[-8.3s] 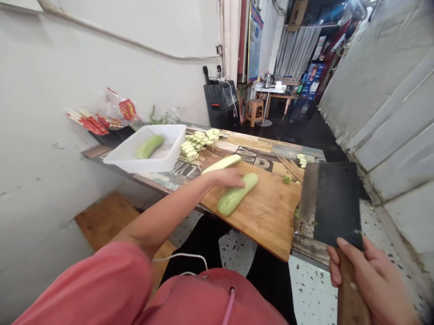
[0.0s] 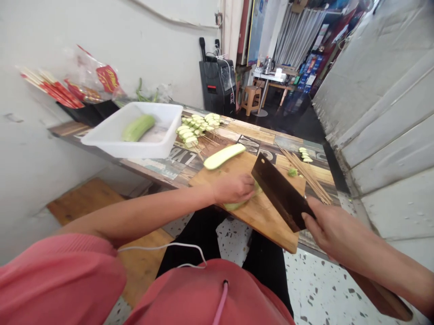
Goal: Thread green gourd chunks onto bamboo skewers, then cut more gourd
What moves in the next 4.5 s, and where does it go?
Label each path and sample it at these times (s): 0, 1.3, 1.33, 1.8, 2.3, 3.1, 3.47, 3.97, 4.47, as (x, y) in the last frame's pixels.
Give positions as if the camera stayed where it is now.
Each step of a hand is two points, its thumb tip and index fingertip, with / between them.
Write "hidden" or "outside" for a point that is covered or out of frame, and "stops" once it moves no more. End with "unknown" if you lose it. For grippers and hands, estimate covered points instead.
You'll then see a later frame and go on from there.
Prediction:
dark cleaver with wooden handle: (283, 195) (282, 197) (282, 197) (280, 202) (275, 204) (276, 202) (275, 202) (271, 206) (276, 200)
left hand: (256, 194)/(251, 195) (252, 197)/(248, 198) (252, 197)/(247, 198) (252, 196)/(247, 198) (247, 198)/(245, 197) (247, 198)/(242, 198) stops
right hand: (305, 213)/(306, 218) (303, 219)/(308, 225) (303, 220)/(308, 226) (301, 221)/(302, 228) (297, 221)/(298, 227) (297, 223)/(304, 232) (298, 225)/(303, 233) (292, 224)/(292, 230) (302, 221)/(305, 227)

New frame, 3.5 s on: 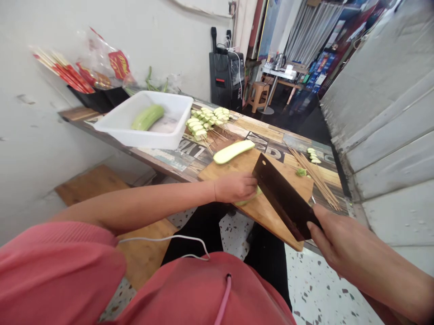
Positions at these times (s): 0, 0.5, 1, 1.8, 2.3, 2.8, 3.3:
green gourd half: (250, 195) (253, 192) (256, 187) (258, 189) (254, 188) stops
left hand: (256, 194)/(251, 193) (255, 198)/(254, 194) (254, 197)/(254, 193) (257, 195)/(256, 193) (252, 196)/(250, 193) (251, 196)/(253, 193) (245, 201)/(253, 192)
right hand: (310, 224)/(315, 232) (302, 223)/(301, 229) (315, 220)/(318, 226) (306, 217)/(306, 223) (313, 219)/(315, 225) (309, 218)/(311, 224) (304, 219)/(308, 227)

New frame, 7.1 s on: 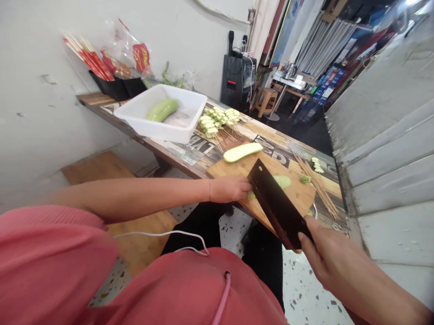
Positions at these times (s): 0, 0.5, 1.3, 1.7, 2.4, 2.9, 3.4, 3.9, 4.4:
dark cleaver with wooden handle: (279, 207) (278, 208) (344, 188) (351, 195) (359, 203) (359, 204) (348, 205) (325, 200) (316, 197)
green gourd half: (275, 183) (274, 183) (280, 186) (287, 175) (296, 161) (292, 158) stops
green gourd half: (243, 152) (243, 152) (243, 152) (243, 152) (243, 152) (247, 148) (254, 169) (266, 186) (265, 191)
left hand: (246, 195)/(243, 200) (245, 196)/(242, 199) (272, 204)/(282, 180) unknown
right hand: (300, 234)/(301, 241) (298, 234)/(299, 241) (356, 228)/(363, 244) (359, 228)/(366, 246) (366, 233)/(369, 246) (364, 234)/(368, 251) (355, 234)/(361, 251) (332, 222)/(335, 231) (336, 214)/(333, 216)

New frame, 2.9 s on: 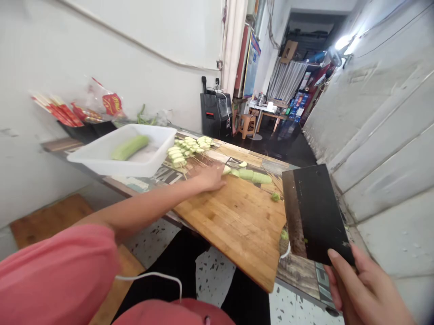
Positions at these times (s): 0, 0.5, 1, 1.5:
dark cleaver with wooden handle: (315, 217) (305, 220) (288, 217) (278, 215)
green gourd half: (212, 172) (217, 194) (229, 210) (227, 216)
left hand: (227, 181)/(225, 165) (228, 185)/(230, 189) (247, 199)/(246, 187) (247, 219)/(253, 210)
right hand: (325, 252)/(333, 274) (315, 254)/(325, 275) (296, 242)/(302, 252) (298, 231)/(297, 234)

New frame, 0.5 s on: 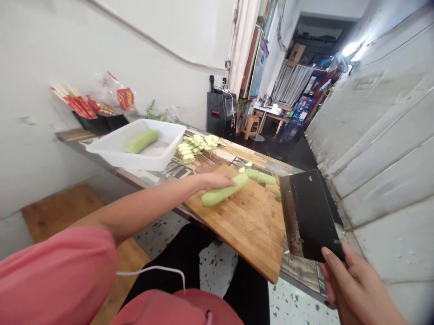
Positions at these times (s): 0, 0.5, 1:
dark cleaver with wooden handle: (310, 218) (293, 215) (284, 213)
green gourd half: (225, 190) (237, 207) (235, 212)
left hand: (236, 183)/(237, 187) (254, 197)/(253, 186) (253, 215)/(259, 208)
right hand: (319, 249)/(328, 268) (301, 239)/(306, 248) (303, 229)/(302, 232)

